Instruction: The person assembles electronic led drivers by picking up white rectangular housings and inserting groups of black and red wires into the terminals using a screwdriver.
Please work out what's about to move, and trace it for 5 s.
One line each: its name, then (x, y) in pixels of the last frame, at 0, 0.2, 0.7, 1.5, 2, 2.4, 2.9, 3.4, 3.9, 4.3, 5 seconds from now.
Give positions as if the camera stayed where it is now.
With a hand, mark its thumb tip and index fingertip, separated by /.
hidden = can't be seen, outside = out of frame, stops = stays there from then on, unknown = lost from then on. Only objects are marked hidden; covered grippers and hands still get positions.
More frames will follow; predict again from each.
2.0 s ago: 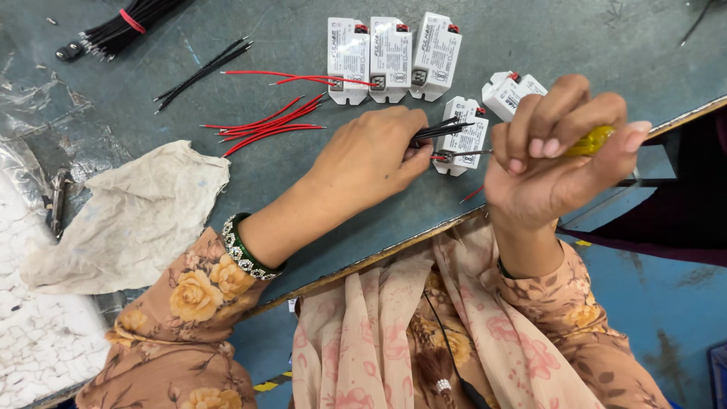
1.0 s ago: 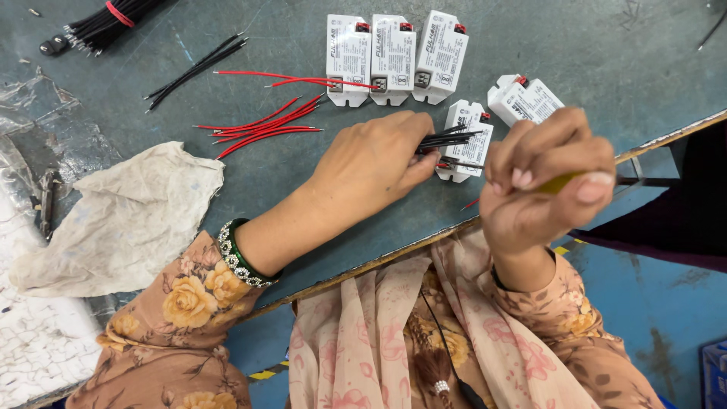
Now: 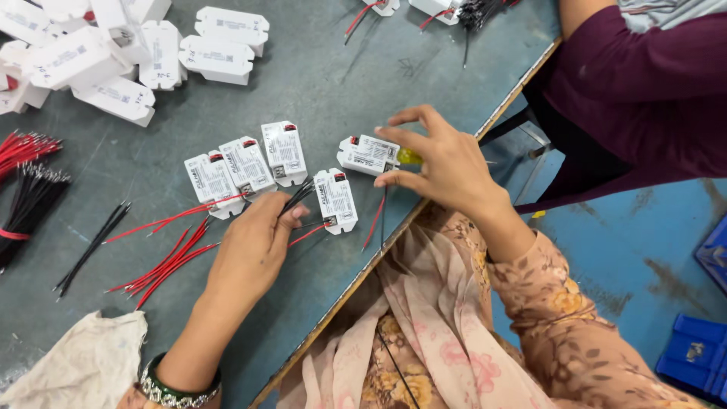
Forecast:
yellow-handled screwdriver: (410, 156) (385, 178) (361, 163) (294, 126) (280, 154) (274, 157) (382, 177) (411, 146) (406, 134) (377, 155) (349, 163)
small bunch of black wires: (296, 198) (307, 203) (259, 163) (179, 184) (199, 183) (191, 185) (97, 215) (163, 244) (219, 230) (266, 219) (278, 223)
white LED driver: (335, 200) (328, 195) (334, 172) (360, 88) stops
white LED driver: (368, 155) (351, 161) (348, 137) (377, 70) stops
white LED driver: (284, 152) (284, 152) (284, 152) (266, 144) (271, 156) (272, 161) (283, 202) stops
white LED driver: (247, 168) (247, 168) (247, 168) (247, 168) (247, 168) (235, 172) (255, 204) stops
single red wire: hidden hidden hidden hidden hidden hidden hidden (173, 249) (225, 238) (269, 228) (275, 229)
left hand: (296, 209)/(295, 211) (302, 215)/(305, 218) (260, 181)/(266, 178) (192, 192)/(174, 193) (201, 191)/(191, 179) (192, 200)/(182, 204) (131, 224)/(116, 227) (168, 253)/(149, 255) (210, 241)/(196, 237) (272, 229)/(259, 225) (280, 234)/(266, 230)
right hand: (371, 188)/(376, 139) (352, 197)/(364, 142) (334, 190)/(341, 130) (284, 170)/(266, 101) (267, 194)/(235, 127) (264, 193)/(236, 137) (366, 194)/(346, 173) (428, 119)/(412, 162) (443, 97)/(405, 151) (411, 115)/(368, 164) (360, 132)/(349, 175)

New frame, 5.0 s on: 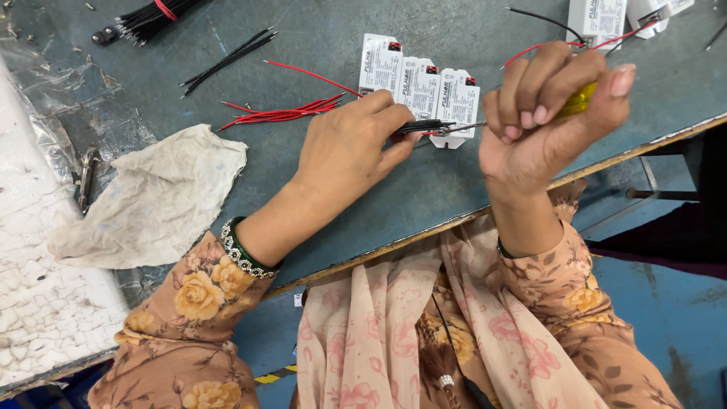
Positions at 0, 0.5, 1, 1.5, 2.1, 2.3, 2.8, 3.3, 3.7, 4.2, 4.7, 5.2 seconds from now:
yellow-handled screwdriver: (570, 106) (539, 129) (594, 98) (524, 165) (586, 166) (585, 165) (542, 185) (532, 199) (569, 155) (505, 176) (587, 88) (435, 125)
small bunch of black wires: (420, 127) (425, 129) (385, 89) (415, 148) (420, 158) (422, 160) (426, 168) (430, 172) (420, 163) (423, 133) (397, 96) (378, 83)
white LED driver: (456, 107) (456, 107) (456, 107) (447, 152) (448, 151) (448, 151) (448, 151) (448, 151) (448, 151) (460, 153) (555, 43) (564, 48)
white LED driver: (418, 91) (418, 91) (418, 91) (418, 91) (418, 91) (418, 91) (418, 91) (418, 91) (418, 91) (418, 91) (418, 91) (424, 105)
single red wire: (429, 134) (429, 136) (423, 183) (423, 183) (423, 183) (423, 183) hidden hidden hidden (401, 194) (521, 106) (538, 103)
left hand: (416, 141)/(403, 128) (419, 143)/(407, 128) (392, 115)/(391, 95) (417, 164)/(408, 143) (415, 174)/(404, 159) (417, 176)/(408, 160) (418, 182)/(405, 165) (425, 188)/(416, 167) (424, 174)/(415, 160) (408, 147)/(410, 145) (393, 109)/(389, 112) (379, 98)/(367, 78)
right hand: (638, 75)/(547, 118) (582, 98)/(526, 131) (539, 91)/(527, 91) (484, 170)/(488, 138) (677, 146)/(563, 185) (664, 151)/(562, 179) (587, 173)/(524, 190) (560, 186)/(512, 206) (635, 146)/(545, 178) (456, 186)/(476, 128) (552, 88)/(560, 53) (403, 141)/(423, 63)

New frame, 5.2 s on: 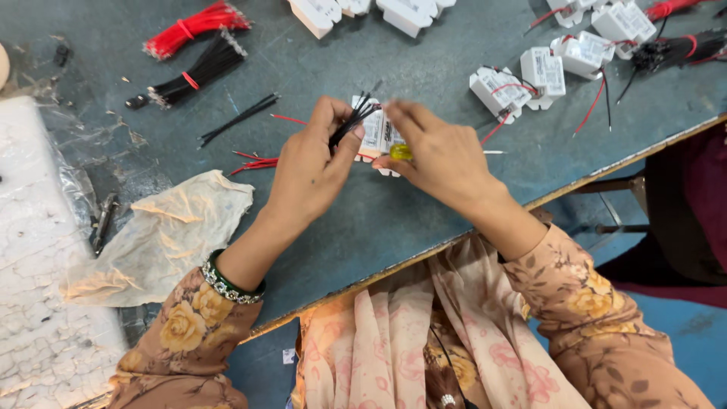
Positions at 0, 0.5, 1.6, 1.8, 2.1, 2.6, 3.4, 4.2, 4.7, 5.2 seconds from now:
yellow-handled screwdriver: (403, 152) (450, 199) (548, 192) (535, 185) (526, 188) (519, 198) hidden (457, 210) (544, 71) (394, 143)
small bunch of black wires: (353, 119) (380, 135) (410, 187) (410, 191) (414, 195) (418, 196) (411, 202) (347, 143) (348, 145) (322, 131)
white LED driver: (393, 139) (428, 176) (428, 179) (428, 179) (428, 179) (428, 179) (428, 179) (442, 169) (527, 30) (531, 50)
left hand: (355, 130)/(345, 116) (383, 149)/(376, 131) (405, 204)/(390, 195) (406, 207)/(394, 195) (407, 208)/(396, 194) (410, 209)/(396, 194) (416, 211)/(405, 198) (354, 157)/(352, 159) (356, 154)/(352, 158) (333, 145)/(327, 139)
right hand: (379, 167)/(388, 106) (421, 199)/(423, 165) (606, 179)/(531, 214) (579, 168)/(520, 204) (569, 169)/(515, 201) (548, 178)/(504, 203) (503, 178)/(470, 208) (429, 203)/(425, 182) (530, 67)/(528, 45) (365, 160)/(365, 107)

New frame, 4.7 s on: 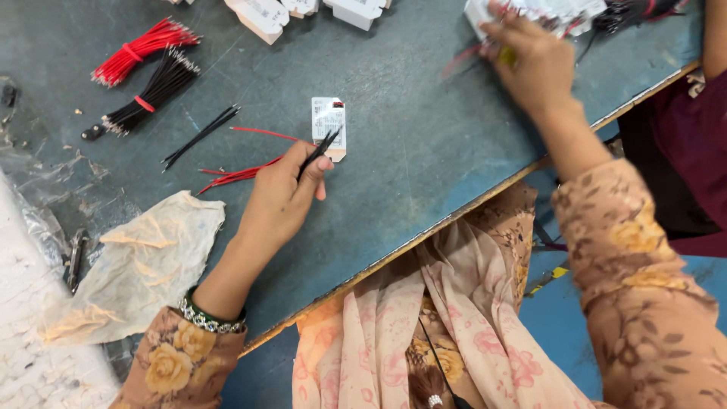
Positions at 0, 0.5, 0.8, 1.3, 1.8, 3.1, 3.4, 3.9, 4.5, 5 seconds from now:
yellow-handled screwdriver: (507, 57) (363, 144) (399, 172) (405, 176) (504, 133) (427, 183) (418, 189) (505, 111) (386, 168) (466, 68)
small bunch of black wires: (318, 151) (290, 141) (324, 165) (351, 187) (343, 184) (353, 197) (354, 197) (340, 185) (292, 130) (277, 138)
white LED driver: (329, 127) (330, 134) (363, 167) (367, 170) (368, 176) (368, 176) (368, 176) (368, 176) (372, 152) hidden
left hand: (327, 159)/(325, 163) (303, 153)/(297, 148) (329, 177)/(318, 169) (354, 202)/(346, 196) (345, 198)/(332, 196) (355, 208)/(338, 206) (355, 209)/(341, 207) (351, 191)/(342, 190) (299, 138)/(304, 148) (284, 150)/(292, 154)
right hand: (493, 54)/(488, 33) (338, 164)/(331, 112) (378, 190)/(357, 152) (383, 193)/(362, 152) (552, 115)/(489, 163) (434, 155)/(424, 184) (426, 162)/(418, 194) (513, 97)/(469, 140) (361, 203)/(360, 130) unknown

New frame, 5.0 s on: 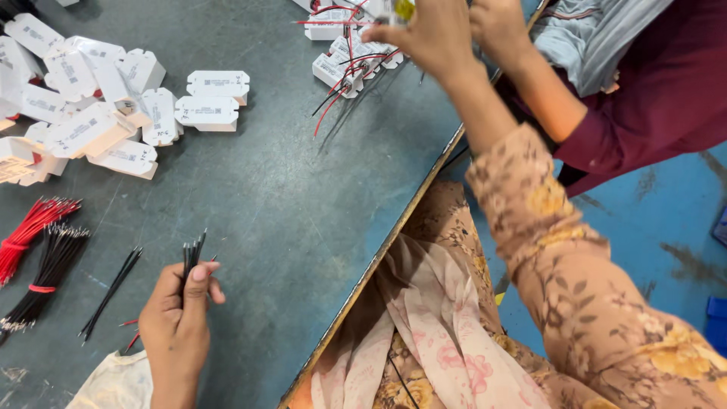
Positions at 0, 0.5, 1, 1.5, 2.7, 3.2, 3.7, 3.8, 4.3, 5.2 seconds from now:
yellow-handled screwdriver: (334, 132) (366, 9) (331, 124) (322, 134) (292, 162) stops
small bunch of black wires: (191, 259) (237, 256) (268, 266) (275, 256) (268, 250) (251, 250) (257, 281) (258, 278) (263, 281) (211, 274)
white LED driver: (218, 85) (218, 85) (218, 85) (218, 85) (212, 79) (285, 128) (271, 274) (272, 272) (268, 284) (268, 288)
white LED driver: (207, 112) (207, 112) (207, 112) (207, 112) (213, 104) (322, 102) (299, 247) (300, 250) (307, 234) (295, 263)
left hand: (200, 267)/(213, 265) (242, 264)/(252, 264) (270, 274)/(273, 274) (272, 270)/(268, 272) (269, 257)/(263, 260) (256, 255)/(259, 257) (299, 299)/(245, 248) (299, 297)/(246, 251) (297, 303)/(248, 262) (225, 272)/(232, 267)

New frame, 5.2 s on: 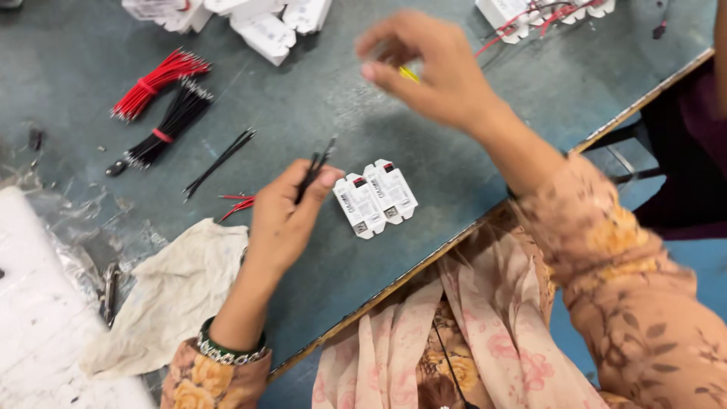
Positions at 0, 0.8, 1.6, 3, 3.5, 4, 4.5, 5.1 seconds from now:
yellow-handled screwdriver: (409, 75) (409, 75) (409, 75) (409, 75) (409, 75) (409, 75) (409, 75) (427, 85)
white LED driver: hidden outside (474, 110) (455, 191) (417, 178) (415, 185) stops
white LED driver: hidden hidden (441, 150) (420, 141) (420, 141) (442, 126) (440, 159) (429, 170)
left hand: (331, 175)/(332, 172) (328, 168)/(328, 166) (331, 176)/(329, 178) (331, 178)/(329, 180) (332, 179)/(327, 181) (333, 182)/(325, 185) (323, 176)/(325, 178) (316, 182)/(321, 183)
right hand: (372, 73)/(371, 48) (260, 2)/outside (492, 106)/(442, 123) (452, 201)/(480, 177) (435, 195)/(449, 167) (445, 135)/(458, 101) (452, 165)/(451, 132) (449, 98)/(446, 82)

